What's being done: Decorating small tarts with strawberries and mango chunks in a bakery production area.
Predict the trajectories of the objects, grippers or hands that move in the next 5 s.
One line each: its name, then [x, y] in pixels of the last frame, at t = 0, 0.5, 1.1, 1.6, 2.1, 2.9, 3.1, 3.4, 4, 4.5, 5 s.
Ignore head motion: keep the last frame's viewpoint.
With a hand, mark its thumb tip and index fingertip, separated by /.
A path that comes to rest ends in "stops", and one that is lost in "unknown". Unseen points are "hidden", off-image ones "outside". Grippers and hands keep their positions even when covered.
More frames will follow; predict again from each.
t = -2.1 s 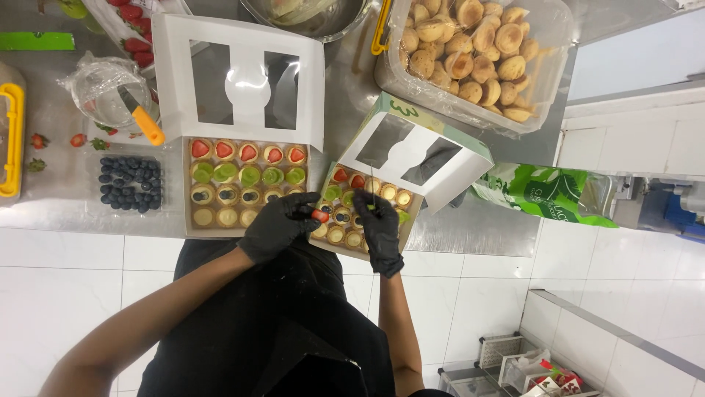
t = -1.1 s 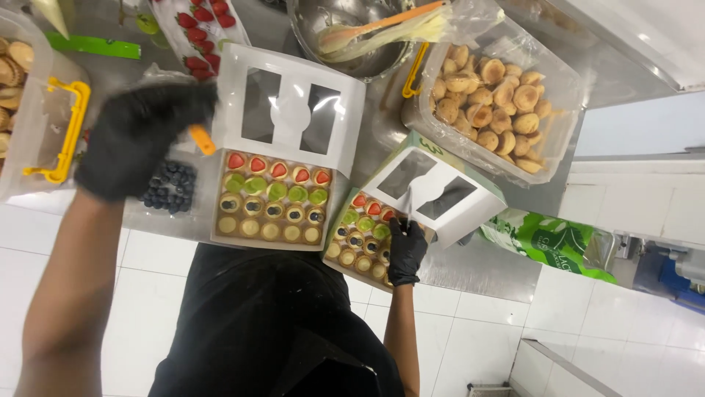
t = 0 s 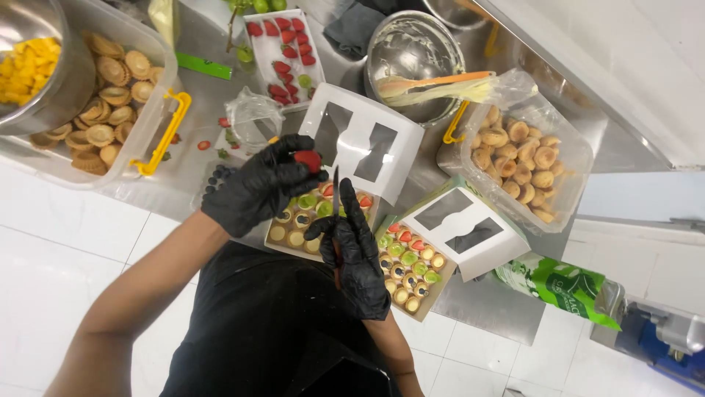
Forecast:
paring knife with wooden handle: [336, 210] [257, 214] [223, 196] [220, 192] [225, 165] [272, 193] [300, 201] [349, 227] [426, 280] [454, 251] [436, 269]
red strawberry: [308, 161] [246, 201] [211, 189] [212, 191] [195, 172] [267, 196] [292, 199] [347, 229] [397, 278] [390, 263] [412, 276]
strawberry piece: hidden hidden hidden hidden hidden hidden hidden hidden [405, 286] [437, 252] [439, 251]
left hand: [302, 169]/[308, 147] [254, 211]/[257, 193] [209, 200]/[214, 178] [209, 203]/[214, 183] [179, 180]/[192, 158] [262, 211]/[271, 188] [286, 212]/[290, 189] [339, 232]/[350, 218] [403, 293]/[409, 280] [398, 274]/[403, 257] [415, 284]/[420, 255]
right hand: [338, 226]/[341, 186] [269, 243]/[275, 198] [237, 226]/[238, 178] [231, 217]/[233, 165] [229, 184]/[227, 156] [272, 217]/[280, 178] [298, 231]/[310, 195] [352, 248]/[363, 219] [407, 287]/[409, 281] [439, 252]/[442, 253] [417, 280]/[418, 268]

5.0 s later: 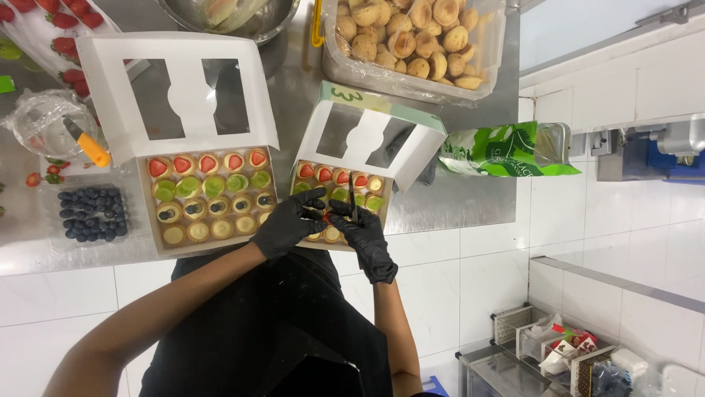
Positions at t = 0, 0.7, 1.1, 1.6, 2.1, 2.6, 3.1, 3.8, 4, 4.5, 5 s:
paring knife with wooden handle: [351, 198] [380, 171] [375, 175] [285, 240] [153, 249] [31, 221] [6, 202] hidden hidden hidden hidden
steel bowl of mango chunks: outside outside outside outside outside outside outside outside [13, 202] [25, 209] [14, 203]
red strawberry: [328, 217] [375, 179] [372, 182] [354, 180] stops
left hand: [325, 226]/[324, 192] [284, 214]/[287, 190] [210, 223]/[217, 200] outside outside outside outside outside outside outside outside
right hand: [333, 219]/[333, 206] [377, 180]/[384, 177] [375, 183]/[380, 177] [287, 240]/[291, 219] [159, 277]/[153, 244] [6, 203]/[11, 156] [24, 199]/[15, 163] [4, 213]/outside [16, 241]/[9, 209] [31, 253]/[39, 232] [37, 257]/[39, 228]

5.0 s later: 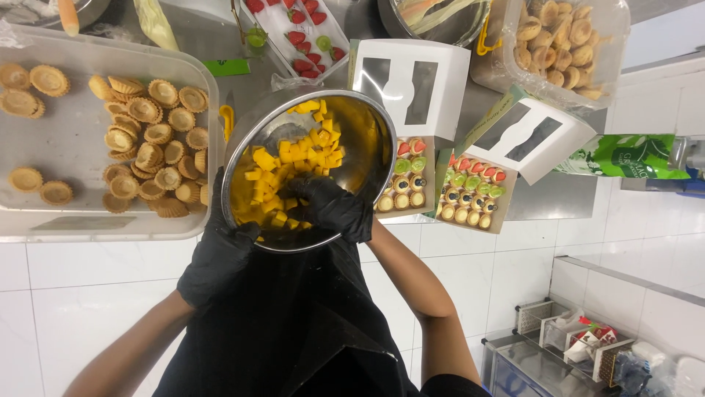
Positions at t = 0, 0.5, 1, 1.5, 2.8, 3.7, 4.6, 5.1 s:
steel bowl of mango chunks: [310, 170] [310, 173] [302, 167] [295, 163] [250, 138] [237, 135] [261, 148] [305, 178]
mango chunk: hidden hidden hidden [313, 229] [361, 211] stops
left hand: [258, 226]/[223, 170] [256, 225]/[234, 178] [252, 224]/[244, 186] [249, 224]/[249, 194] [223, 218]/[222, 195] [215, 216]/[212, 194] [228, 219]/[219, 182] [252, 232]/[230, 177]
right hand: [287, 216]/[282, 193] [304, 236]/[290, 217] [311, 239]/[289, 227] [326, 227]/[303, 220] [359, 216]/[360, 202] [358, 218]/[362, 205] [369, 217]/[373, 207] [305, 230]/[297, 217]

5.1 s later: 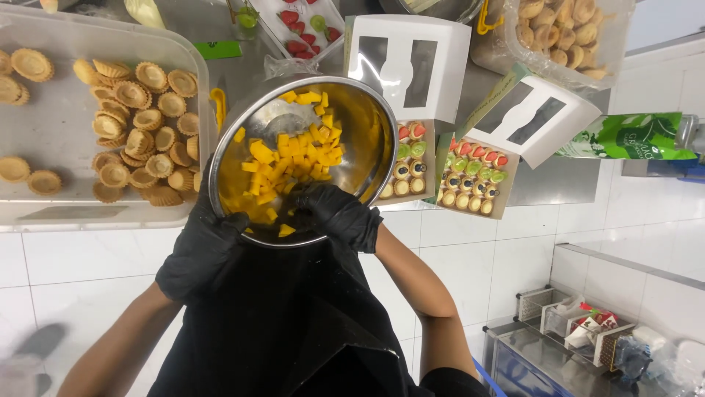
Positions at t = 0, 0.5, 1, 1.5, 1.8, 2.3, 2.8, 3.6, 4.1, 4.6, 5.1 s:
steel bowl of mango chunks: [303, 161] [293, 151] [300, 160] [266, 134] [267, 135] [262, 131] [258, 129] [298, 148] [319, 161] [309, 154] [313, 164]
mango chunk: hidden [310, 235] [344, 211] [377, 189] [376, 189] [387, 196] [377, 190] hidden hidden hidden hidden
mango chunk: hidden hidden hidden hidden hidden hidden hidden hidden hidden [307, 234] [321, 252]
left hand: [248, 215]/[224, 159] [238, 213]/[240, 186] [249, 217]/[251, 192] [228, 208]/[228, 179] [228, 209]/[231, 188] [224, 208]/[224, 186] [222, 204]/[223, 180] [249, 210]/[232, 158] [268, 209]/[245, 153] [250, 212]/[248, 167] [255, 216]/[257, 188]
right hand: [304, 213]/[295, 201] [317, 255]/[291, 236] [349, 228]/[338, 212] [376, 192]/[377, 180] [381, 195]/[380, 185] [380, 198]/[382, 187] [377, 199]/[378, 185] [346, 205]/[349, 188] [291, 210]/[285, 187] [319, 242]/[299, 229] [328, 264]/[308, 253]

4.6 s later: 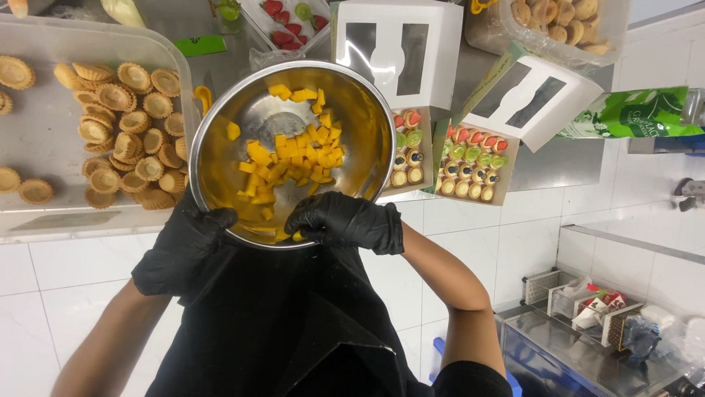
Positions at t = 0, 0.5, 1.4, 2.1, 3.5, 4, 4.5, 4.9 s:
steel bowl of mango chunks: [293, 153] [298, 163] [251, 145] [245, 139] [324, 167] [325, 169] [352, 172] [331, 163]
mango chunk: [296, 235] [311, 253] [386, 182] [388, 186] hidden hidden hidden hidden
left hand: [234, 215]/[231, 169] [240, 219]/[242, 190] [205, 219]/[203, 197] [205, 215]/[202, 191] [269, 214]/[241, 152] [261, 217]/[250, 160] [299, 227]/[275, 162] [305, 236]/[279, 190]
right hand: [309, 241]/[287, 229] [319, 264]/[297, 254] [390, 184]/[389, 176] [388, 194]/[391, 182] [289, 199]/[276, 196] [314, 220]/[299, 201] [336, 218]/[324, 205] [435, 186]/[432, 168]

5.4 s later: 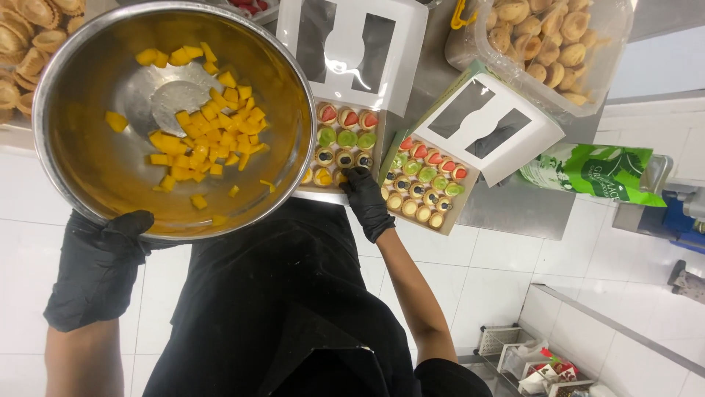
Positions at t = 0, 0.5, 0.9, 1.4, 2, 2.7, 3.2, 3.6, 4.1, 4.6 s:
steel bowl of mango chunks: [174, 121] [205, 133] [273, 146] [273, 142] [261, 132] [262, 149] [203, 112] [191, 109] [182, 109] [185, 109]
mango chunk: hidden hidden hidden hidden [259, 214] [249, 206] [366, 167] [359, 177] stops
left hand: [150, 214]/[142, 180] [166, 217]/[156, 185] [214, 206]/[184, 137] [207, 198]/[182, 123] [194, 184]/[183, 128] [190, 190]/[204, 157] [145, 184]/[151, 159] [134, 186]/[137, 164] stops
right hand: [343, 183]/[345, 171] [365, 172]/[364, 161] [256, 192]/[249, 166] [249, 205]/[235, 188] [261, 221]/[240, 209] [256, 220]/[243, 205] [366, 175]/[366, 162] [364, 180]/[363, 174] stops

